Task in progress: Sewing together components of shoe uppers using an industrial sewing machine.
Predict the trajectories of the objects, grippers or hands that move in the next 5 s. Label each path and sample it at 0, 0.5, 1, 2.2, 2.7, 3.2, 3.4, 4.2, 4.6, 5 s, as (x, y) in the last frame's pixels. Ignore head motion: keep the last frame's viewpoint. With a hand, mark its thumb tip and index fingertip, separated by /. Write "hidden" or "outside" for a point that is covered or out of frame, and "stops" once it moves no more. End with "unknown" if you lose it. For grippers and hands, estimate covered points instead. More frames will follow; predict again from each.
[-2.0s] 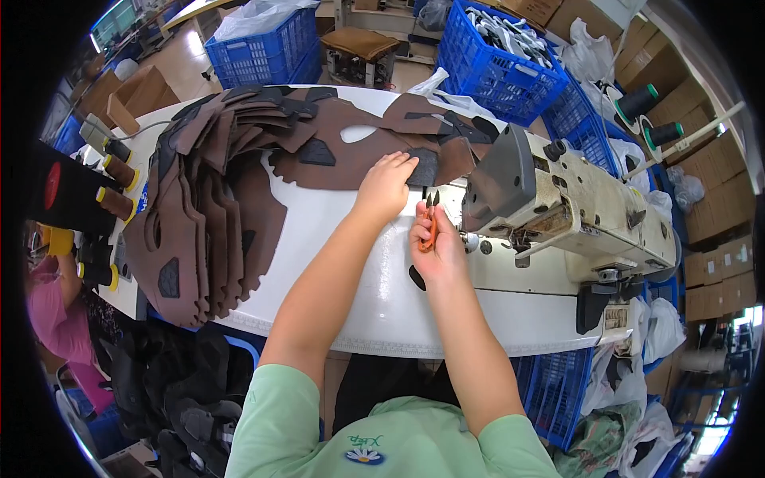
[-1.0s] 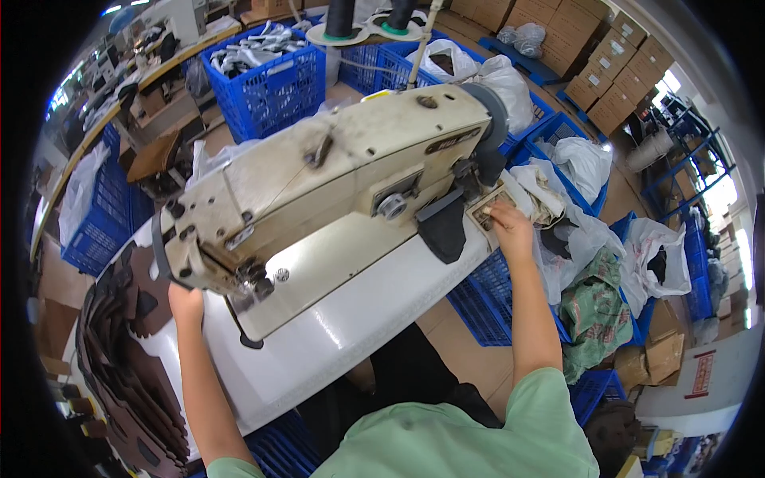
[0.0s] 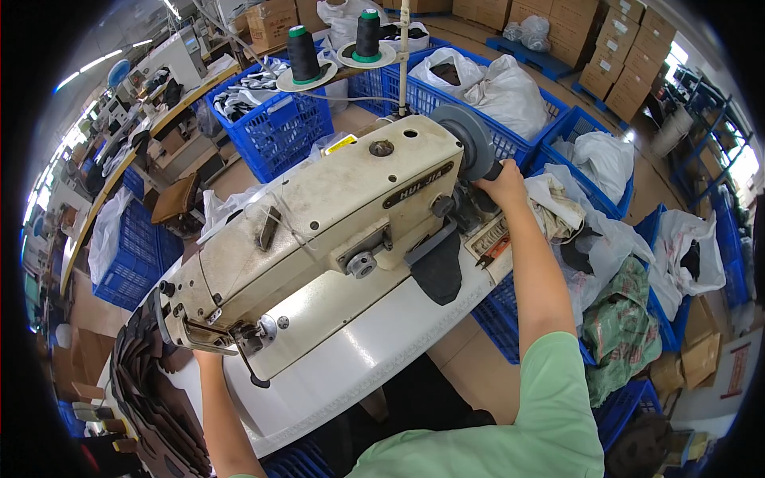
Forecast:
brown and black shoe upper: (171, 349) (172, 339) (106, 289) (352, 448) (354, 423) (341, 423) (338, 419) (331, 413) stops
black fabric patch: (491, 171) (531, 149) (467, 231) (388, 404) (387, 385) (301, 394) (300, 367) (295, 350) stops
left hand: (218, 323)/(204, 307) (207, 307)/(197, 294) (108, 315)/(104, 301) (305, 444)/(263, 419) (312, 392)/(282, 370) (289, 366)/(271, 345) (282, 364)/(269, 344) stops
right hand: (474, 182)/(504, 164) (514, 161)/(545, 156) (476, 245)/(503, 197) (364, 407)/(373, 400) (368, 379)/(377, 381) (311, 394)/(298, 381) (302, 375)/(296, 356) (306, 368)/(295, 349) stops

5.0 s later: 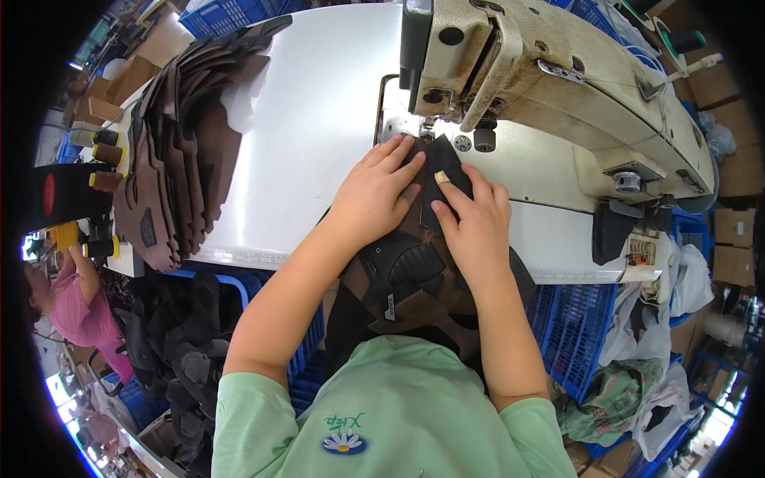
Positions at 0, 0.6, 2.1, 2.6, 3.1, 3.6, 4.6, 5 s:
brown and black shoe upper: (418, 272) (418, 271) (421, 257) (423, 260) (424, 258) (423, 258) (421, 254) (422, 250)
black fabric patch: (443, 179) (443, 178) (444, 166) (440, 169) (436, 173) (440, 168) (446, 164) (447, 161)

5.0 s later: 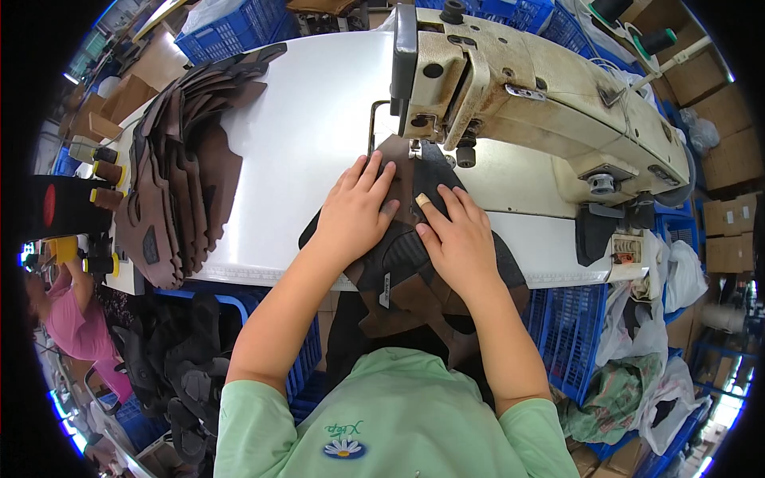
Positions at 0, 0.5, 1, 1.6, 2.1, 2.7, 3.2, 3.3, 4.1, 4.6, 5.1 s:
brown and black shoe upper: (415, 263) (418, 244) (422, 244) (423, 231) (424, 222) (425, 226) (422, 227) (423, 225) (433, 209) (430, 208) (430, 203)
black fabric patch: (434, 179) (437, 171) (439, 170) (436, 159) (433, 158) (436, 157) (433, 159) (435, 157) (433, 152) stops
left hand: (391, 203)/(388, 164) (396, 185)/(389, 149) (396, 184)/(390, 147) (399, 167)/(391, 138) (395, 167)/(385, 142) (402, 179)/(391, 135) (391, 173)/(391, 135) (392, 172)/(392, 134) (397, 157)/(394, 121) (396, 154)/(389, 135) (389, 158)/(387, 123)
right hand: (422, 227)/(427, 199) (425, 209)/(428, 184) (427, 210)/(426, 192) (428, 196)/(426, 176) (439, 176)/(451, 158) (427, 173)/(443, 160) (426, 171)/(446, 157) (426, 172)/(449, 155) (431, 156)/(448, 156) (431, 151)/(445, 145) (430, 152)/(443, 144)

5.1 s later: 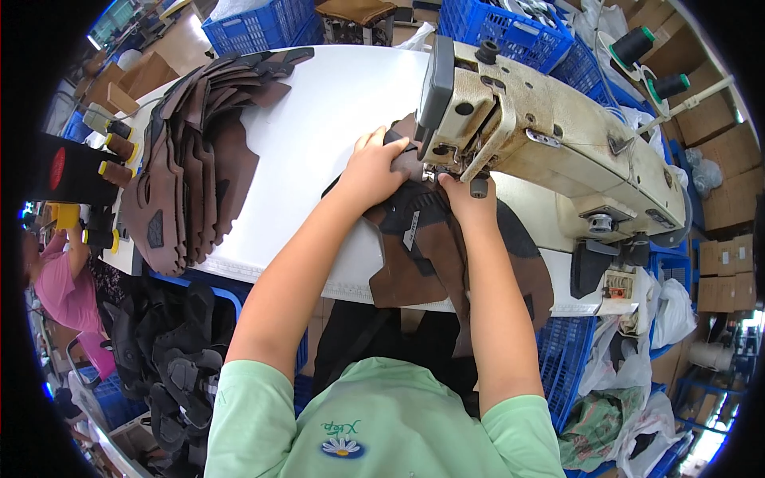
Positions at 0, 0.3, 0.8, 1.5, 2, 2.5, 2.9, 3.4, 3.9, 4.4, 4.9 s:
brown and black shoe upper: (436, 225) (437, 223) (383, 215) (363, 217) (369, 206) (360, 207) (363, 206) (358, 209) (363, 211) stops
black fabric patch: (443, 174) (448, 179) (465, 185) (469, 178) (470, 180) (478, 195) (478, 195) (478, 195) (478, 195) (461, 188) (464, 188)
left hand: (403, 177)/(405, 142) (381, 225)/(362, 198) (357, 142)/(370, 126) (416, 244)/(422, 200) (403, 234)/(412, 217) (407, 234)/(414, 215) (408, 234)/(416, 214) (411, 237)/(418, 214) (416, 238)/(422, 215) (417, 240)/(427, 220) (417, 247)/(428, 229)
right hand: (442, 176)/(455, 170) (458, 191)/(470, 181) (440, 214)/(449, 198) (446, 203)/(447, 191) (442, 205)/(443, 191) (652, 230)/(653, 223) (679, 213)/(678, 212) (677, 226)/(676, 225) (627, 269)/(633, 253) (442, 218)/(439, 197) (449, 215)/(443, 199)

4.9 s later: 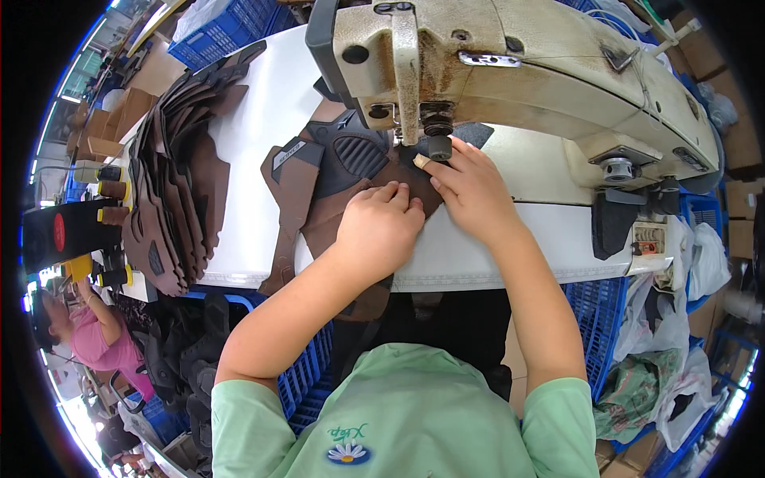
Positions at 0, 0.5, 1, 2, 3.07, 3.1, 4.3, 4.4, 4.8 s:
brown and black shoe upper: (338, 197) (338, 201) (338, 198) (340, 194) (344, 186) (343, 188) (302, 130) (296, 137) (296, 142)
black fabric patch: (448, 146) (445, 147) (441, 150) (435, 153) (438, 155) (438, 157) (460, 153) stops
left hand: (404, 223)/(414, 200) (411, 222)/(418, 198) (411, 225)/(417, 199) (411, 222)/(416, 200) (417, 212)/(418, 193) (419, 212)/(420, 192) (275, 215)/(298, 158) (335, 209)/(365, 164) (371, 195)/(388, 166)
right hand: (436, 180)/(427, 163) (441, 175)/(431, 161) (441, 174)/(436, 163) (446, 174)/(444, 166) (450, 160)/(442, 149) (451, 160)/(442, 148) (400, 193)/(412, 155) (408, 192)/(409, 157) (421, 192)/(415, 171)

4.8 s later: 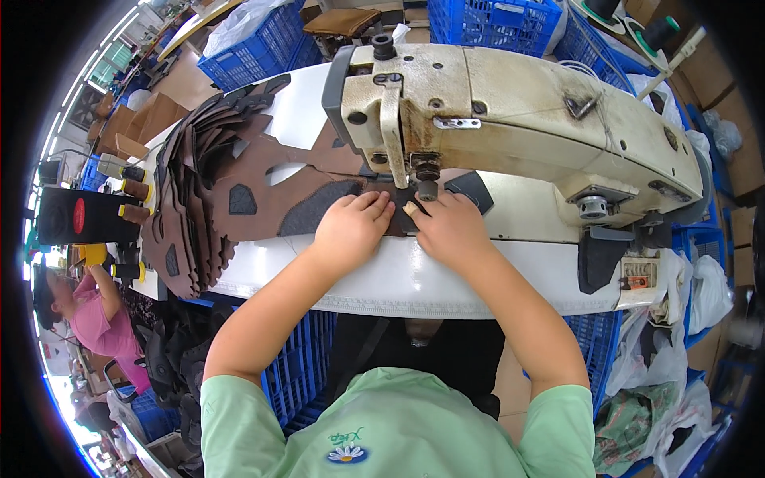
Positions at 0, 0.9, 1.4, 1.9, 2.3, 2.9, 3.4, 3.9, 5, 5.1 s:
brown and black shoe upper: (311, 174) (312, 166) (313, 163) (313, 162) (312, 161) (311, 159) (311, 155) (314, 152) (313, 145) (314, 145)
left hand: (374, 227)/(390, 203) (367, 226)/(391, 204) (368, 219)/(392, 199) (370, 219)/(392, 199) (370, 218)/(394, 200) (369, 212)/(393, 195) (367, 203)/(392, 194) (368, 196)/(388, 189) (376, 190)/(387, 188) (376, 189)/(386, 187)
right hand: (418, 228)/(414, 208) (431, 221)/(420, 209) (438, 212)/(431, 206) (440, 212)/(432, 205) (440, 214)/(431, 205) (441, 218)/(432, 205) (443, 220)/(427, 204) (442, 222)/(432, 212) (427, 214)/(426, 206) (427, 214)/(427, 207)

